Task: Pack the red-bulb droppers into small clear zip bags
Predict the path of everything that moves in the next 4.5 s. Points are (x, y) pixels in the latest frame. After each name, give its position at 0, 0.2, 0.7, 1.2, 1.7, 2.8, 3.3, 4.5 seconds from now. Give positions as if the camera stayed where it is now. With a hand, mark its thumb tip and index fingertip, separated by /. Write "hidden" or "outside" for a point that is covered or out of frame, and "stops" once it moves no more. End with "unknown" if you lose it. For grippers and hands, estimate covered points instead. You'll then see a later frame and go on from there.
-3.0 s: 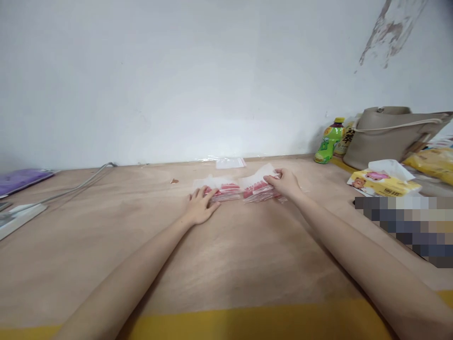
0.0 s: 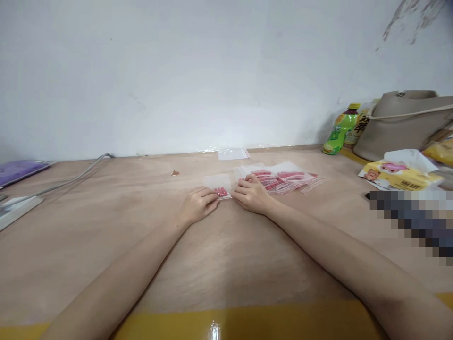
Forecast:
zip bag of red droppers: (219, 187) (218, 187) (217, 187) (216, 189) (214, 190) (167, 191) stops
zip bag of red droppers: hidden hidden hidden hidden hidden (248, 177) (226, 186) (217, 186)
left hand: (218, 200)/(220, 199) (224, 199)/(226, 198) (226, 199)/(225, 203) (210, 202)/(210, 204) (207, 205)/(205, 196) (187, 197)/(188, 187) (218, 199)/(223, 194) (226, 197)/(229, 197)
right hand: (235, 192)/(237, 198) (233, 193)/(236, 197) (230, 196)/(233, 201) (233, 194)/(234, 197) (232, 200)/(233, 197) (244, 181)/(240, 184) (234, 198)/(227, 189) (231, 193)/(232, 196)

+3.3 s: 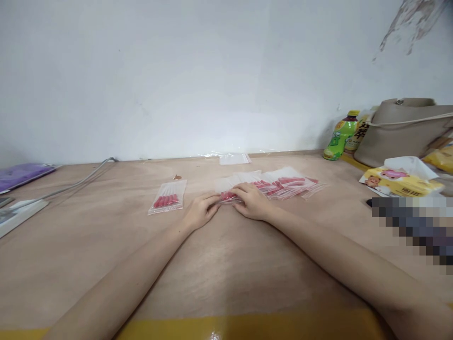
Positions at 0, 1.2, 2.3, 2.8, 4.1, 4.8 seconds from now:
zip bag of red droppers: (227, 191) (219, 190) (218, 192) (215, 191) (171, 194) (172, 194)
left hand: (220, 204)/(224, 198) (228, 202)/(231, 202) (207, 203)/(204, 206) (214, 201)/(219, 195) (193, 209)/(196, 195) (219, 208)/(222, 208)
right hand: (235, 203)/(228, 194) (233, 198)/(233, 201) (235, 197)/(235, 200) (232, 206)/(232, 197) (215, 210)/(209, 200) (240, 201)/(242, 204)

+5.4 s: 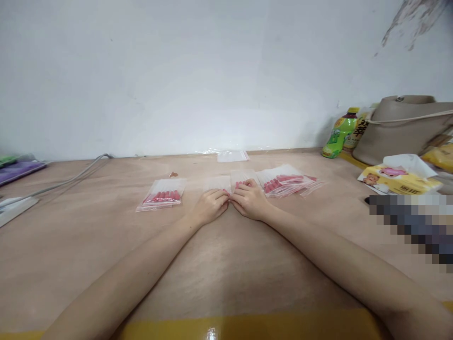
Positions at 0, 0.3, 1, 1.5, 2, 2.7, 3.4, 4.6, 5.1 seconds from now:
zip bag of red droppers: (218, 188) (218, 188) (217, 191) (218, 188) (174, 179) (167, 190) stops
zip bag of red droppers: (244, 180) (244, 180) (244, 180) (244, 180) (243, 181) (226, 188) (228, 188) (222, 188) (222, 188)
left hand: (228, 200)/(230, 201) (227, 200)/(228, 202) (204, 207)/(201, 208) (224, 198)/(228, 191) (171, 184)/(177, 177) (159, 200)/(169, 192) (221, 205)/(229, 199) (230, 201)/(232, 203) (230, 200)/(230, 202)
right hand: (232, 199)/(233, 201) (233, 198)/(235, 201) (234, 198)/(235, 200) (241, 195)/(236, 187) (245, 190)/(239, 186) (232, 203)/(221, 195) (249, 198)/(236, 193) (235, 199)/(235, 200) (235, 198)/(237, 199)

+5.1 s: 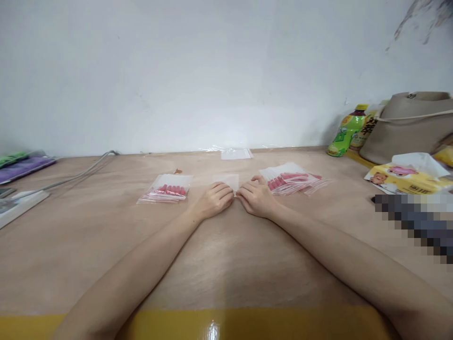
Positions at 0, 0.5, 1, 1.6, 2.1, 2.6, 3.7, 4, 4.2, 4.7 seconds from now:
zip bag of red droppers: (226, 185) (225, 185) (226, 187) (226, 187) (225, 184) (185, 176) (177, 187) stops
zip bag of red droppers: hidden hidden hidden hidden hidden (243, 181) (234, 185) stops
left hand: (233, 196)/(233, 199) (233, 197)/(233, 199) (225, 199)/(228, 199) (215, 202)/(212, 199) (223, 193)/(228, 188) (181, 184)/(189, 181) (227, 203)/(235, 193) (227, 201)/(234, 193) (229, 199)/(233, 197) (242, 197)/(243, 197)
right hand: (239, 195)/(240, 196) (236, 195)/(239, 197) (240, 194)/(240, 195) (240, 195)/(242, 197) (279, 182)/(281, 180) (246, 189)/(241, 186) (255, 197)/(244, 192) (250, 194)/(247, 196) (249, 193)/(248, 195) (245, 195)/(246, 197)

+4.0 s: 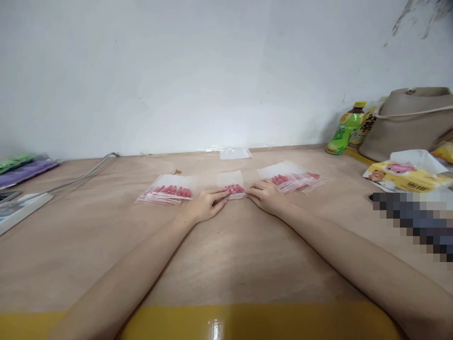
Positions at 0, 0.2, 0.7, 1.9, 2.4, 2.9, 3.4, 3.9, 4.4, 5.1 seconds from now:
zip bag of red droppers: (231, 185) (230, 185) (229, 185) (231, 189) (211, 175) (191, 188) (187, 185) stops
zip bag of red droppers: hidden hidden hidden hidden (272, 176) (272, 177) (239, 185) stops
left hand: (226, 200)/(233, 193) (228, 199)/(232, 196) (241, 197)/(242, 197) (228, 204)/(227, 187) (207, 182)/(213, 173) (198, 198)/(200, 186) (220, 206)/(219, 183) (229, 201)/(233, 200) (242, 202)/(245, 196) (243, 195)/(243, 199)
right hand: (248, 194)/(246, 195) (247, 193)/(247, 195) (244, 194)/(245, 196) (247, 199)/(247, 201) (263, 194)/(262, 183) (269, 188)/(266, 190) (232, 196)/(228, 195) (254, 198)/(248, 190) (252, 195)/(250, 198) (252, 194)/(251, 196)

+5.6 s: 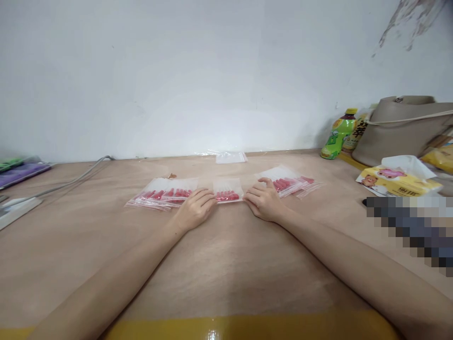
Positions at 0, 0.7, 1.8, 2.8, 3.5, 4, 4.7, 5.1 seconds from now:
zip bag of red droppers: (228, 191) (218, 188) (185, 190) (185, 190) (185, 190) (185, 190) (185, 190) hidden
zip bag of red droppers: hidden (275, 180) (235, 192) (229, 189) (228, 189) (229, 190) (229, 196) (205, 185)
left hand: (215, 203)/(219, 203) (207, 196)/(220, 186) (219, 208)/(223, 193) (237, 201)/(241, 199) (240, 199)/(241, 201) (227, 204)/(228, 204) (221, 205)/(228, 197) (196, 192)/(205, 187)
right hand: (247, 197)/(246, 201) (261, 192)/(265, 191) (254, 201)/(248, 187) (246, 197)/(245, 199) (243, 197)/(244, 200) (248, 197)/(246, 200) (245, 205)/(246, 203) (262, 188)/(269, 179)

